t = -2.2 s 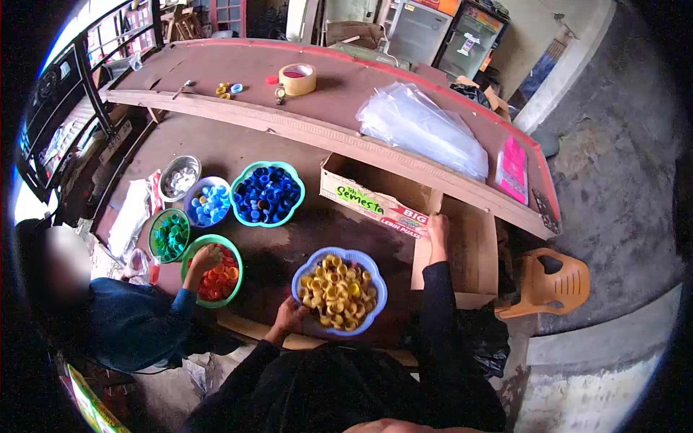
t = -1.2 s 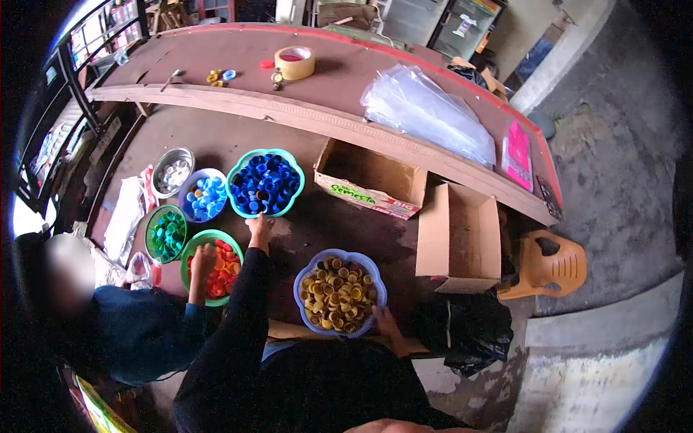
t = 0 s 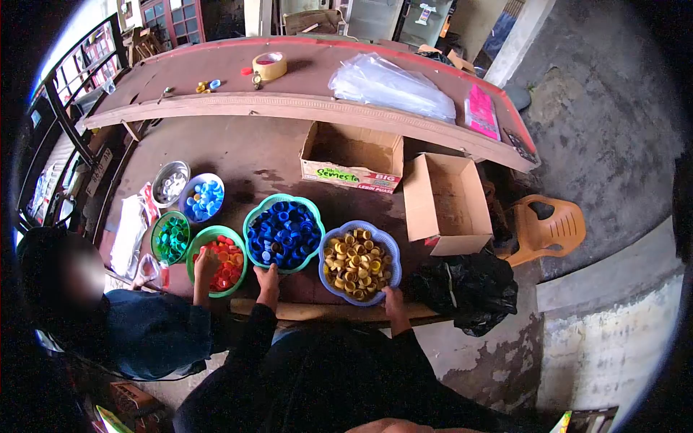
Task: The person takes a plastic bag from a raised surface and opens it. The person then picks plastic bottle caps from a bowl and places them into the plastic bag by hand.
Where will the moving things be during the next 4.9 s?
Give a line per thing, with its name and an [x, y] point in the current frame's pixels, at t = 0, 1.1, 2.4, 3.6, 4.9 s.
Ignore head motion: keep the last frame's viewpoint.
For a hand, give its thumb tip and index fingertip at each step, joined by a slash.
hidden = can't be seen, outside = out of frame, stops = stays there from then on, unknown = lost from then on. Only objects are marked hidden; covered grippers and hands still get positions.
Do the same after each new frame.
purple scalloped bowl of yellow caps: [360, 263] [369, 252] stops
clear plastic bag: hidden hidden [401, 94] [415, 161] [351, 278]
left hand: [276, 261]/[264, 256] [268, 279]/[263, 276] [283, 287]/[275, 284] [277, 288]/[273, 288] [334, 294]/[331, 275]
right hand: [382, 288]/[381, 288] [388, 276]/[385, 276] [422, 114]/[420, 106] [451, 188]/[449, 179] [370, 284]/[372, 266]

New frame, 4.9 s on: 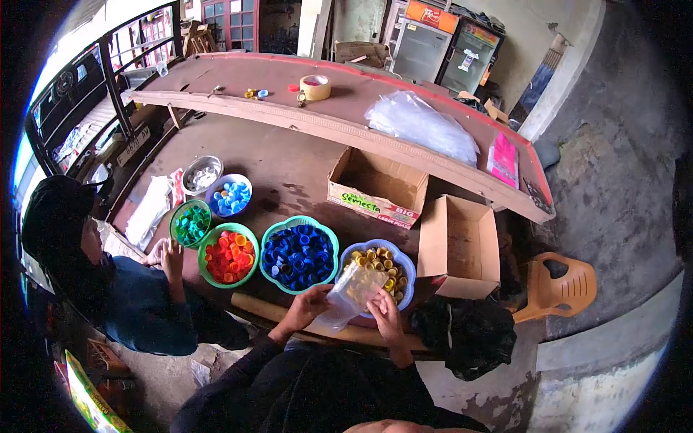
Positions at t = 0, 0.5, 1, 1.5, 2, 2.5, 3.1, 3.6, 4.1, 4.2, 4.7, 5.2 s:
clear plastic bag: [351, 294] [339, 291] [329, 298] [330, 297] [329, 301] [330, 306] [329, 305] [324, 300] stops
left hand: [331, 306]/[332, 288] [321, 286]/[324, 265] [330, 287]/[326, 270] [324, 286]/[328, 272] [317, 288]/[324, 277] [312, 292]/[322, 282] [313, 292]/[320, 283] [304, 282]/[312, 273] stops
right hand: [368, 304]/[373, 288] [367, 288]/[367, 285] [327, 300]/[336, 296] [342, 290]/[346, 291] [393, 240]/[412, 209] [470, 423]/[587, 286] outside outside outside outside outside outside

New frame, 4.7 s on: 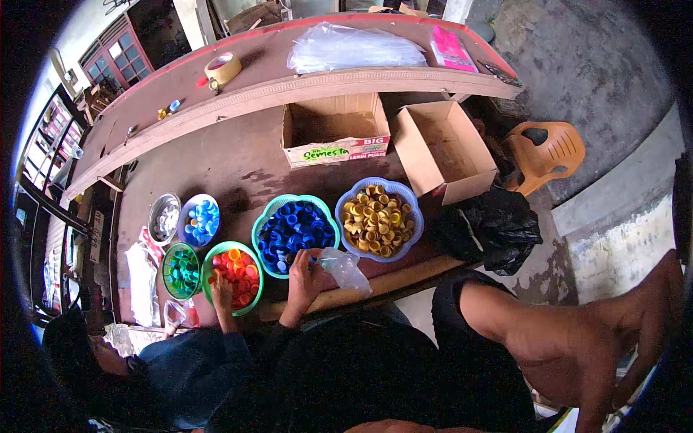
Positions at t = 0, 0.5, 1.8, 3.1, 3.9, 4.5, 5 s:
clear plastic bag: [344, 271] [343, 271] [357, 272] [379, 270] [384, 271] [363, 260] [367, 266]
left hand: [320, 261]/[319, 251] [316, 264]/[317, 254] [339, 259]/[337, 253] [379, 245]/[387, 226] [601, 321]/[638, 267] [454, 260]/[459, 240] [362, 271]/[355, 254]

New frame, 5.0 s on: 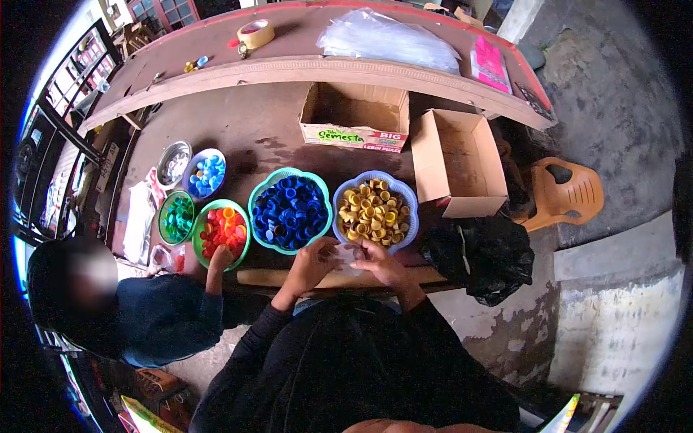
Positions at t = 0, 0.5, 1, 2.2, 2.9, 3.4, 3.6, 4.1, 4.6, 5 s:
clear plastic bag: [346, 257] [339, 258] [343, 254] [340, 243] stops
yellow bottle cap: hidden hidden hidden hidden hidden hidden hidden hidden [379, 227] [360, 235]
left hand: [339, 260]/[337, 242] [321, 251]/[323, 238] [331, 263]/[341, 237] [331, 250]/[337, 226] [329, 253]/[335, 229] [335, 253]/[340, 228] stops
right hand: [350, 264]/[345, 246] [351, 255]/[351, 235] [356, 257]/[347, 238] [382, 227]/[388, 222] [378, 227]/[380, 222] [390, 219]/[386, 220] [390, 221]/[386, 222] [382, 222]/[386, 219] [375, 232]/[381, 220] [355, 235]/[358, 218]

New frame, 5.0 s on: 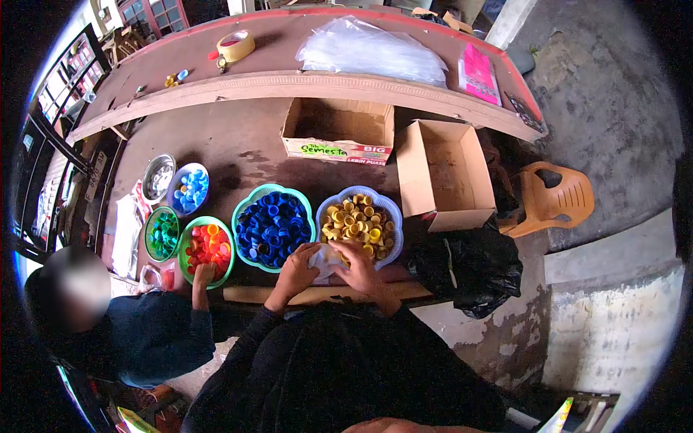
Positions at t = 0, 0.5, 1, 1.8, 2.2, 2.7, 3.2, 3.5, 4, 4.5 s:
clear plastic bag: [325, 263] [320, 262] [314, 248] [383, 222] [390, 219] [391, 221] [358, 230] [303, 260] [316, 276] [332, 277]
yellow bottle cap: hidden hidden [331, 277] [414, 222] [409, 216] hidden hidden hidden hidden hidden
yellow bottle cap: [342, 257] [338, 261] [334, 266] [380, 228] hidden hidden hidden hidden hidden hidden
left hand: [316, 268]/[321, 245] [313, 269]/[318, 246] [286, 234]/[294, 214] [345, 236]/[353, 234] [355, 244]/[371, 250] [353, 233]/[373, 238] [308, 223]/[319, 221] [281, 255]/[279, 258] [311, 282]/[307, 276] [326, 287]/[325, 273]
right hand: [336, 257]/[340, 240] [366, 254]/[366, 247] [335, 274]/[331, 258] [421, 200]/[423, 198] [408, 189]/[407, 187] [409, 199]/[406, 194] [415, 244]/[412, 243] [382, 264]/[380, 259] [369, 234]/[370, 231] [385, 243]/[380, 241]

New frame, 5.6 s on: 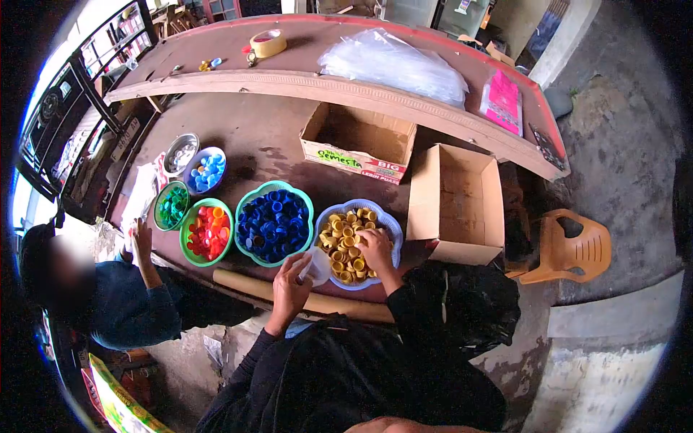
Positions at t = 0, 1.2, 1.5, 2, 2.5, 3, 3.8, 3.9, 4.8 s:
clear plastic bag: [315, 266] [316, 264] [316, 265] [314, 271] [314, 264] [296, 246] stops
yellow bottle cap: hidden [363, 239] [364, 240] [311, 283] hidden hidden hidden hidden hidden
yellow bottle cap: hidden hidden hidden hidden hidden [369, 247] [307, 229] [297, 238] hidden
left hand: [307, 277]/[309, 254] [307, 275]/[313, 252] [307, 274]/[312, 252] [303, 282]/[309, 258] [306, 271]/[308, 250] [236, 259]/[197, 224] unknown
right hand: [357, 243]/[359, 231] [365, 245]/[365, 232] [365, 246]/[366, 234] [346, 255]/[346, 243] [364, 243]/[367, 233] [368, 251]/[374, 242] [309, 238]/[311, 222] [304, 240]/[302, 223] [377, 240]/[378, 231]

